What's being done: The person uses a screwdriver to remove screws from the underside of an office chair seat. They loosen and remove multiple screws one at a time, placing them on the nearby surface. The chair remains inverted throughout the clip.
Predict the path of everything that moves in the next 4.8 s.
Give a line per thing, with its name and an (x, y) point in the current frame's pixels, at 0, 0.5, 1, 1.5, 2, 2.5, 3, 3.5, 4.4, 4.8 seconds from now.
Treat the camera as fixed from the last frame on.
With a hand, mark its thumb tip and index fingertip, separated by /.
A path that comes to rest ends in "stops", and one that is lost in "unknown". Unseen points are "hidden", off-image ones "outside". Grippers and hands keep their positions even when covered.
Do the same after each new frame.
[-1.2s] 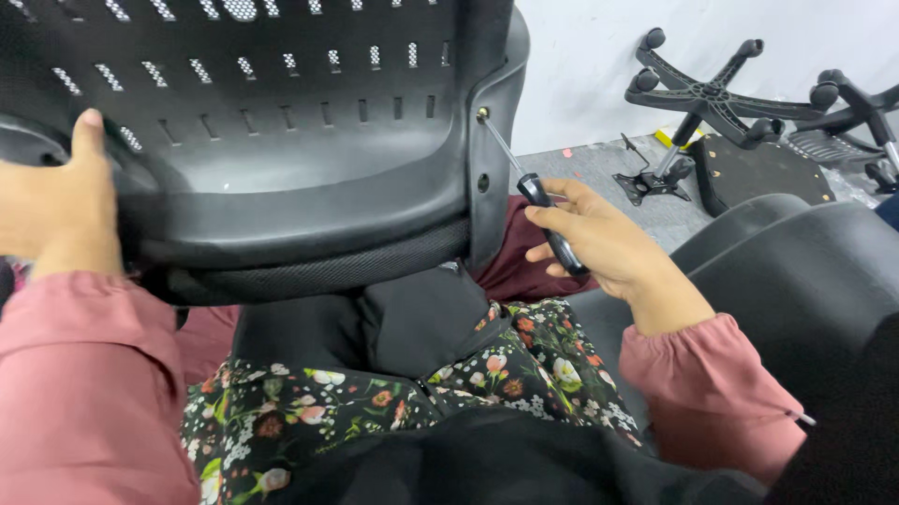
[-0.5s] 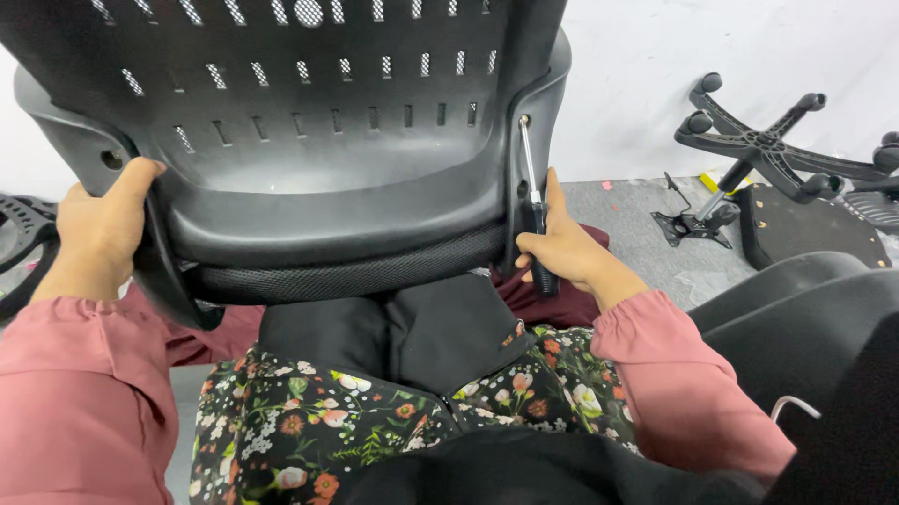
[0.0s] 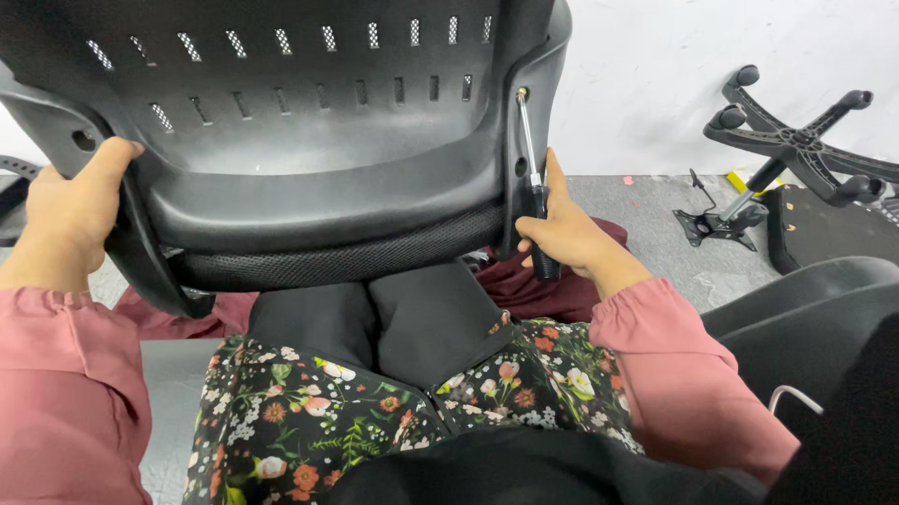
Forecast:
black office chair seat with armrests: (303, 132) (302, 141) (311, 146) (319, 143) stops
black-handled screwdriver: (537, 189) (536, 202) (536, 200) (556, 208) (548, 183) (538, 183) (550, 194) (561, 185) (553, 180) (552, 177)
left hand: (131, 148)/(118, 157) (131, 146)/(104, 160) (165, 160)/(90, 197) (508, 154)/(497, 166) (547, 122)/(538, 139) (536, 116)/(526, 127) (510, 99)/(512, 109) (536, 120)/(527, 138) stops
right hand: (521, 228)/(554, 151) (520, 242)/(547, 167) (523, 239)/(541, 166) (533, 230)/(542, 197) (541, 212)/(554, 167) (551, 212)/(543, 193) (562, 213)/(540, 217) (582, 207)/(558, 205) (572, 198)/(553, 206) (573, 194)/(553, 201)

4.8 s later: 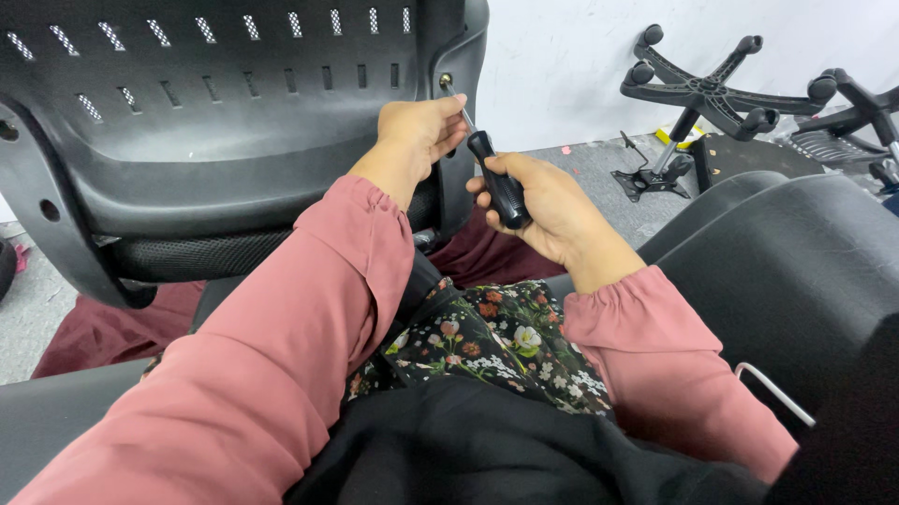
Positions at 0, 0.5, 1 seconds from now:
black-handled screwdriver: (480, 147) (487, 140) (496, 138)
left hand: (461, 97)/(459, 109) (485, 104)/(488, 146) (479, 124)/(491, 155)
right hand: (497, 159)/(482, 169) (491, 138)/(483, 136) (483, 142)/(488, 122)

